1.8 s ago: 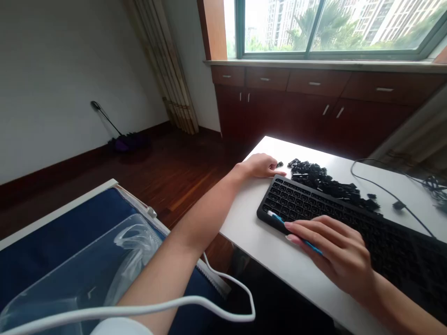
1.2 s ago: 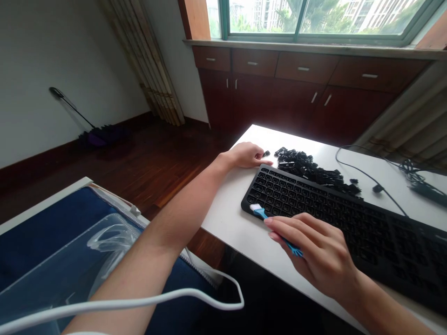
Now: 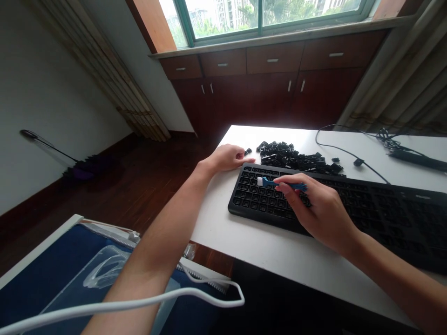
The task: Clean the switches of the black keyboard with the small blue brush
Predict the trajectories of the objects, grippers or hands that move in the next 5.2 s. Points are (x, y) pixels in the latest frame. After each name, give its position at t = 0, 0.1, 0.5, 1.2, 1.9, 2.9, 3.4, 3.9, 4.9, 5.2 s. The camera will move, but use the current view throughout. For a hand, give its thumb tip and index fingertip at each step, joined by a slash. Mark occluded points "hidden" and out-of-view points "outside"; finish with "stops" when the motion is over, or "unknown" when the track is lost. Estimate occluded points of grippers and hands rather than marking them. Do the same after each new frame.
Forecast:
right hand: (286, 193)/(277, 183) (286, 192)/(278, 185) (285, 199)/(276, 193) (282, 201)/(276, 194) (282, 200)/(277, 193) (283, 198)/(276, 193) (283, 197)/(276, 192) (282, 202)/(273, 195) (281, 200)/(272, 190) (282, 198)/(275, 191)

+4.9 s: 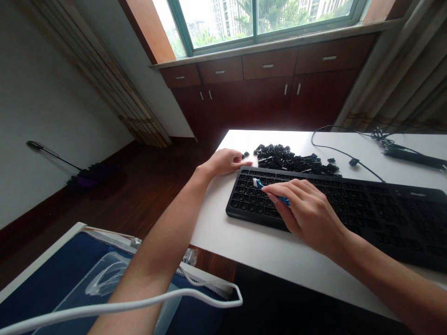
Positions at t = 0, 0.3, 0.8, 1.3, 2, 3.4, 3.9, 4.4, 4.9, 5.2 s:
small blue brush: (270, 191) (272, 189) (281, 187) (274, 196) (271, 192) (277, 198) (274, 188) (275, 187) (277, 192) (273, 188)
right hand: (274, 201)/(265, 191) (275, 199)/(269, 192) (283, 194)/(278, 190) (279, 201)/(272, 199) (275, 203)/(265, 195) (279, 201)/(275, 201) (279, 199)/(270, 192) (280, 199)/(270, 190) (281, 197)/(273, 192) (278, 200)/(267, 191)

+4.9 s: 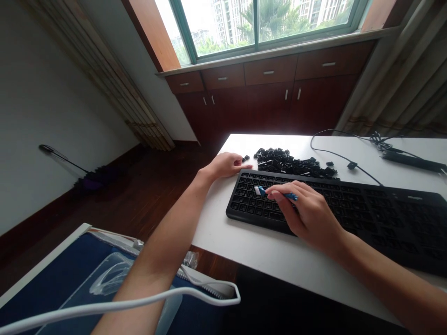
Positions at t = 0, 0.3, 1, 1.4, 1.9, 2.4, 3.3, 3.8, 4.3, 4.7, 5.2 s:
small blue brush: (274, 194) (270, 190) (279, 191) (279, 195) (272, 192) (279, 186) (275, 192) (268, 196) (269, 194) (267, 196) (263, 204)
right hand: (277, 199)/(270, 194) (275, 201)/(264, 193) (282, 192)/(276, 191) (280, 197)/(275, 194) (276, 199)/(268, 194) (281, 194)/(273, 189) (278, 200)/(268, 193) (274, 200)/(264, 193) (271, 203)/(263, 195) (271, 204)/(263, 196) (268, 212)/(257, 205)

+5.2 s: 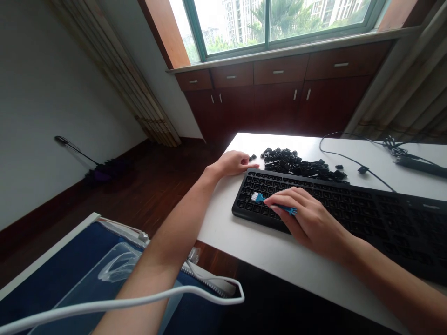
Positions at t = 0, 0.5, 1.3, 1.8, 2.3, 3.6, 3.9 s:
small blue brush: (272, 203) (279, 196) (284, 185) (283, 186) (285, 187) (276, 195) (276, 189)
right hand: (277, 211)/(266, 204) (280, 203)/(274, 197) (289, 191)/(280, 184) (287, 195)/(278, 186) (287, 195)/(281, 187) (280, 204)/(272, 196) (283, 198)/(271, 190)

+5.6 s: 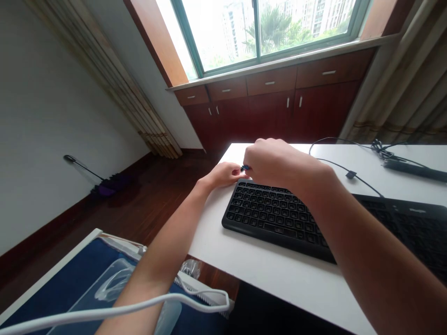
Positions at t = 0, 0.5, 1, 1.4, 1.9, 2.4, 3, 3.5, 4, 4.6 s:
small blue brush: (247, 168) (242, 176) (239, 188) (247, 185) (248, 163) (242, 173) (247, 169) (250, 178) (250, 173) (251, 168)

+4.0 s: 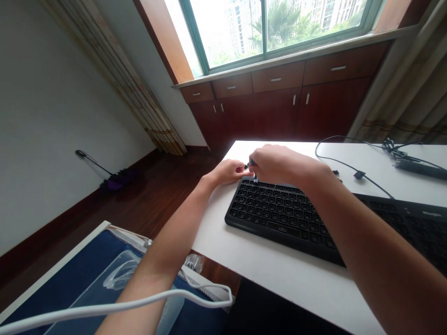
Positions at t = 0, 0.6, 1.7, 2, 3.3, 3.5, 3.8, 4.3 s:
small blue brush: (255, 170) (255, 165) (262, 181) (262, 177) (256, 185) (260, 170) (254, 192) (258, 196)

